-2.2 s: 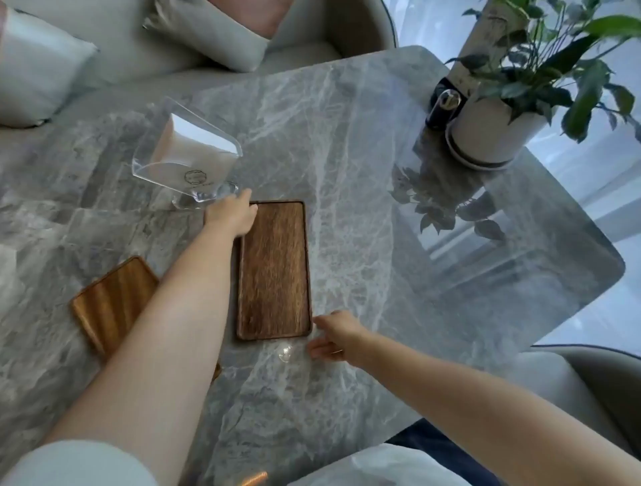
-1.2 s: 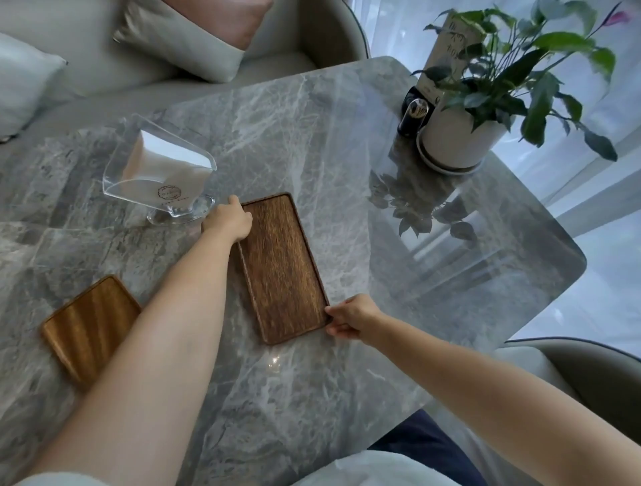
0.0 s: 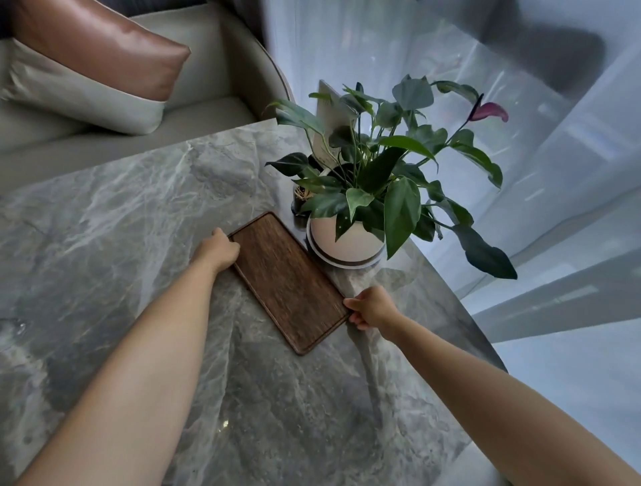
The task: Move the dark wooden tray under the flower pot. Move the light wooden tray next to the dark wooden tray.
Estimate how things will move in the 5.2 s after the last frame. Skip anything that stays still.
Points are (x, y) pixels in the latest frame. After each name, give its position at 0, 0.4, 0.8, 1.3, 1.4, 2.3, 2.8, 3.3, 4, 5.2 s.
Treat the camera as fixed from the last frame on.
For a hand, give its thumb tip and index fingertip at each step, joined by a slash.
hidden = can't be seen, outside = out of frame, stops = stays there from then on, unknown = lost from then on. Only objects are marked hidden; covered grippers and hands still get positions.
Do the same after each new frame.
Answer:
light wooden tray: outside outside outside outside outside outside outside outside outside (206, 338)
left hand: (231, 245)/(216, 239) (238, 240)/(225, 230) (240, 245)/(224, 222) (189, 281)/(168, 244) (169, 297)/(147, 258) outside outside outside outside (157, 276)/(138, 273)
right hand: (343, 300)/(353, 312) (347, 301)/(355, 313) (346, 299)/(354, 306) (275, 293)/(295, 247) (241, 303)/(264, 250) outside outside outside outside (281, 361)/(276, 369)

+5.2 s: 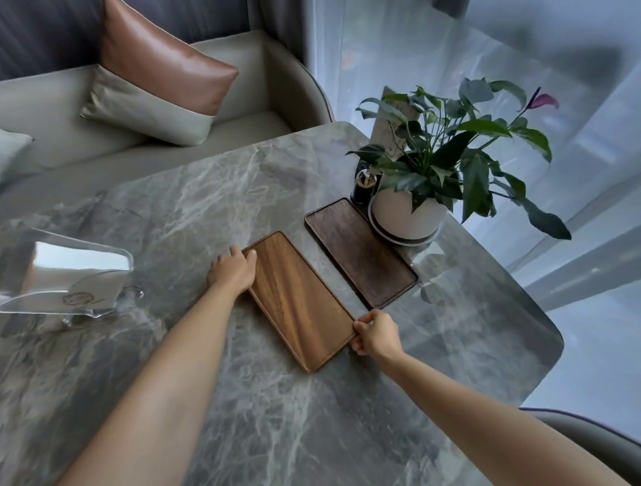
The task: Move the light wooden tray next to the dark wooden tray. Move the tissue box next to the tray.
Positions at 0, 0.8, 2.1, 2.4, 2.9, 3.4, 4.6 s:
light wooden tray: (298, 300) (312, 281) (304, 272) stops
clear acrylic tissue holder: (68, 281) (68, 281) (68, 281) (68, 281) (69, 278) (95, 298) (501, 272)
left hand: (250, 251)/(229, 251) (273, 237)/(255, 235) outside outside (47, 304)/(7, 264) (71, 319)/(44, 284) (482, 274)/(470, 223)
right hand: (359, 322)/(359, 326) (370, 304)/(369, 303) (113, 274)/(108, 222) (75, 291)/(73, 222) (94, 281)/(101, 237) (118, 299)/(131, 260) (526, 295)/(554, 265)

